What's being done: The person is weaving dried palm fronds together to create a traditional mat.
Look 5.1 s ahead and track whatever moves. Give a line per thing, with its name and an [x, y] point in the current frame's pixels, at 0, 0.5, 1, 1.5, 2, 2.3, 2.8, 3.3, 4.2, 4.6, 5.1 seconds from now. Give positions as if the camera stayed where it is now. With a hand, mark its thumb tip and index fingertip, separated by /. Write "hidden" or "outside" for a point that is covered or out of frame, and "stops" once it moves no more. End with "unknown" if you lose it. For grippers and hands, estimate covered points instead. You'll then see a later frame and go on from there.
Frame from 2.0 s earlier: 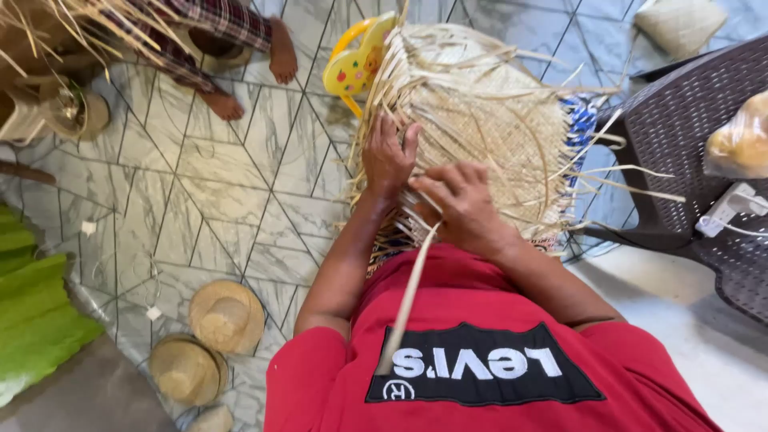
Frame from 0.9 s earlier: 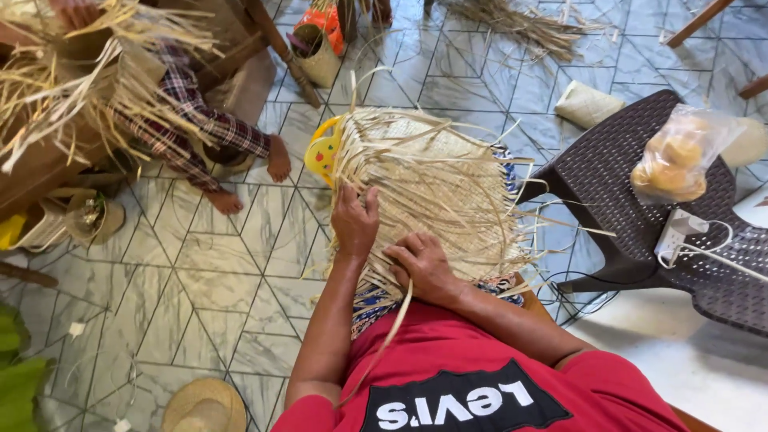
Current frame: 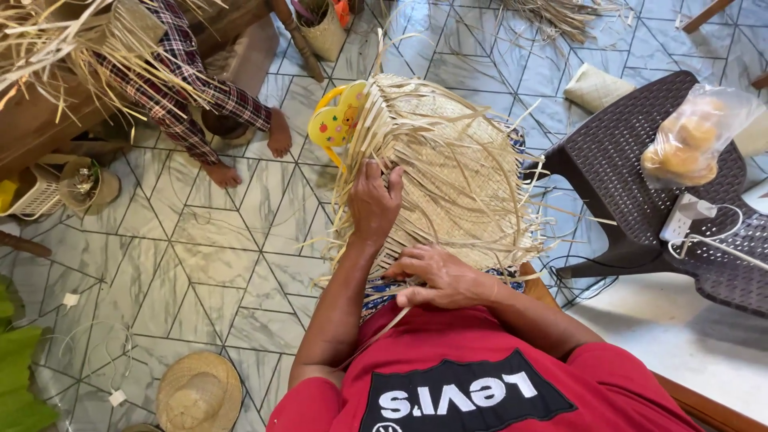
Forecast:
partly woven palm frond mat: [434, 178] [430, 182] [429, 175] [425, 173] [429, 159] [435, 164] [447, 178] [445, 181] [451, 194] stops
left hand: [402, 167]/[385, 173] [387, 173]/[372, 179] [386, 173]/[370, 179] [390, 172]/[370, 180] [396, 171]/[380, 175] [399, 179]/[382, 185] [393, 187]/[382, 175] [386, 193]/[383, 171] [348, 154]/[350, 131] [456, 244]/[456, 242] [411, 176]/[390, 176]
right hand: [398, 304]/[392, 278] [400, 299]/[401, 277] [403, 298]/[400, 276] [401, 297]/[404, 275] [417, 208]/[409, 192] [412, 185]/[409, 175] [415, 184]/[418, 173] [413, 179]/[414, 170] [402, 169]/[409, 181] [404, 168]/[412, 165] [408, 164]/[411, 166]

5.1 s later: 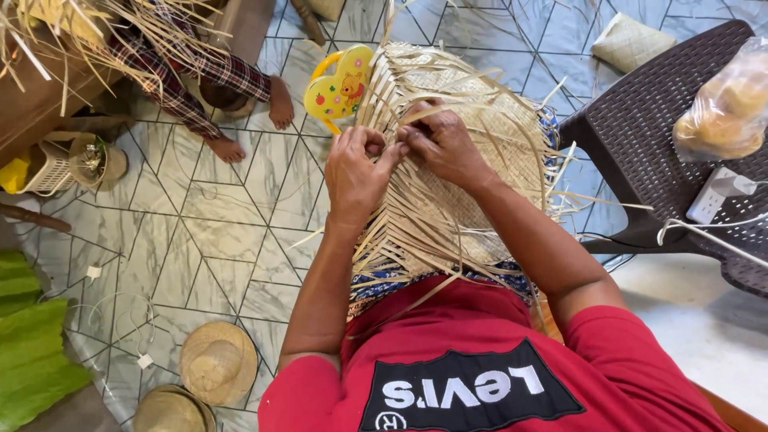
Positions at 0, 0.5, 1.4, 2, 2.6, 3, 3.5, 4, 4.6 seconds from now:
partly woven palm frond mat: [451, 162] [451, 162] [452, 164] [451, 162] [441, 165] [436, 163] [435, 164] [446, 167] [450, 168]
left hand: [403, 150]/[380, 151] [408, 149]/[403, 147] [399, 165]/[380, 161] [380, 167]/[379, 168] [381, 166]/[377, 166] [379, 161]/[382, 158] [381, 151]/[380, 155] [383, 156]/[387, 157] [382, 162]/[383, 159]
right hand: [401, 135]/[404, 138] [400, 154]/[411, 154] [420, 149]/[416, 142] [405, 168]/[397, 172] [389, 158]/[387, 146] [380, 163]/[390, 166] [448, 176]/[433, 157] [397, 155]/[416, 169] [393, 144]/[396, 137]

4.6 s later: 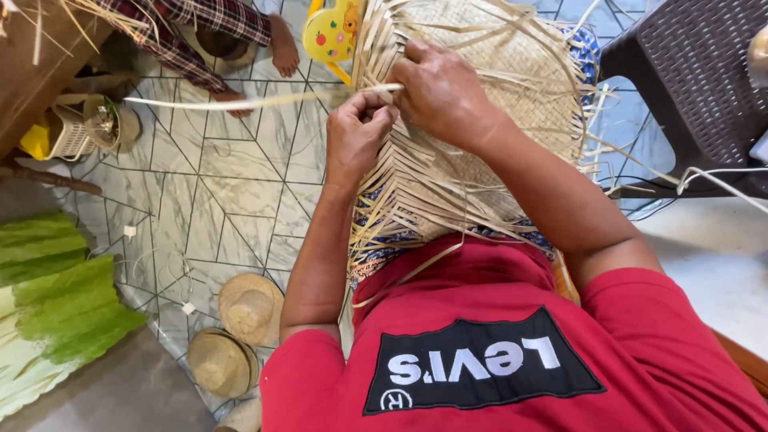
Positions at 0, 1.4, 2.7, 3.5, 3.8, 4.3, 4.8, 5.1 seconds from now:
partly woven palm frond mat: [470, 116] [469, 123] [457, 125] [466, 118] [464, 112] [461, 115] stops
left hand: [391, 113]/[393, 109] [390, 106]/[388, 107] [396, 115]/[387, 116] [278, 38]/[290, 38] [347, 106]/[350, 104] [372, 123]/[368, 116] [274, 60]/[288, 56] [266, 73]/[273, 42]
right hand: [402, 90]/[406, 82] [414, 121]/[429, 110] unknown

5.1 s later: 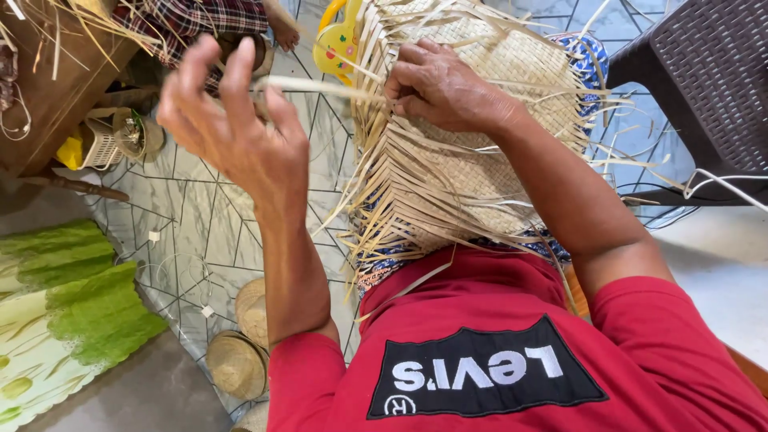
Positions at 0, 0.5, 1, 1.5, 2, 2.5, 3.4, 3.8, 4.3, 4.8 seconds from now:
left hand: [267, 87]/[271, 59] [323, 157]/[285, 151] [389, 115]/[381, 97] [223, 229]/[221, 222] [298, 251]/[324, 259] [383, 118]/[379, 123] [382, 122]/[385, 124] [379, 122]/[384, 120] [384, 129]/[385, 115] [380, 128]/[381, 122]
right hand: [393, 108]/[399, 103] [389, 99]/[405, 91] [405, 105]/[402, 101] [400, 99]/[395, 97] [395, 99]/[392, 99] [406, 99]/[398, 93] [418, 108]/[400, 97] [404, 144]/[425, 136] [394, 122]/[416, 125] [402, 106]/[402, 112]

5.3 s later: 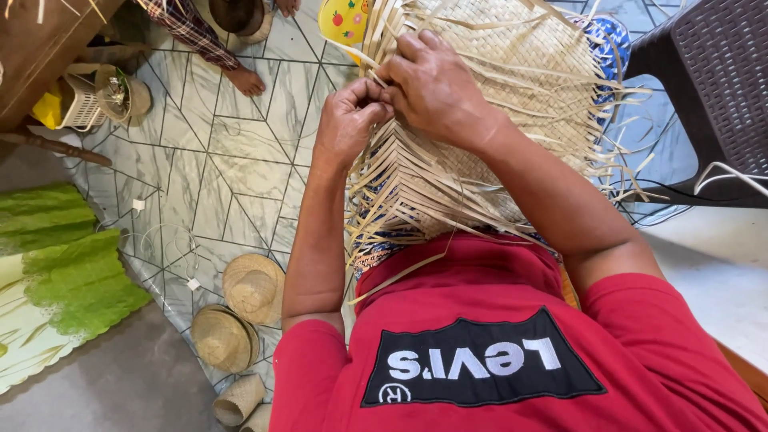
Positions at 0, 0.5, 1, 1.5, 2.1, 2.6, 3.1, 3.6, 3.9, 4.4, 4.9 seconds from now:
left hand: [383, 111]/[389, 106] [390, 99]/[390, 102] [390, 98]/[394, 96] [400, 100]/[391, 93] [394, 99]/[390, 98] [390, 98]/[392, 94] [397, 87]/[394, 96] [394, 88]/[396, 91] [394, 92]/[390, 92] [389, 85]/[393, 96] [385, 90]/[392, 83]
right hand: [385, 84]/[394, 79] [415, 103]/[412, 105] [409, 106]/[423, 111] [379, 72]/[394, 87] [394, 66]/[395, 59] [401, 74]/[406, 69] [435, 87]/[438, 88] [416, 108]/[432, 112] [400, 81]/[407, 88] [381, 67]/[395, 73] [421, 119]/[433, 122]

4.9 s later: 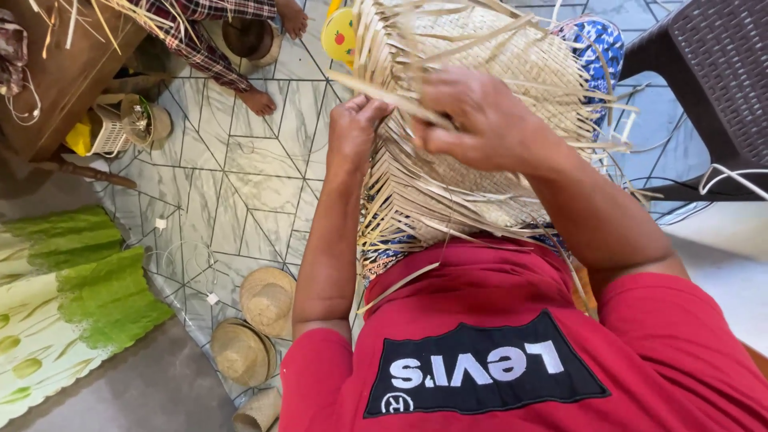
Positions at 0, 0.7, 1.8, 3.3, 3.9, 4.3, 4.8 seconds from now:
partly woven palm frond mat: [478, 118] [476, 118] [471, 123] [453, 122] [463, 117] [469, 110] [468, 108]
left hand: [385, 103]/[391, 96] [393, 105]/[394, 103] [382, 107]/[392, 111] [400, 113]/[388, 106] [418, 123]/[396, 116] [428, 118]/[408, 122] [431, 120]/[408, 117]
right hand: [417, 128]/[429, 130] [421, 107]/[422, 115] [379, 112]/[387, 126] outside [429, 109]/[432, 97] [436, 98]/[442, 83] [451, 95]/[463, 88]

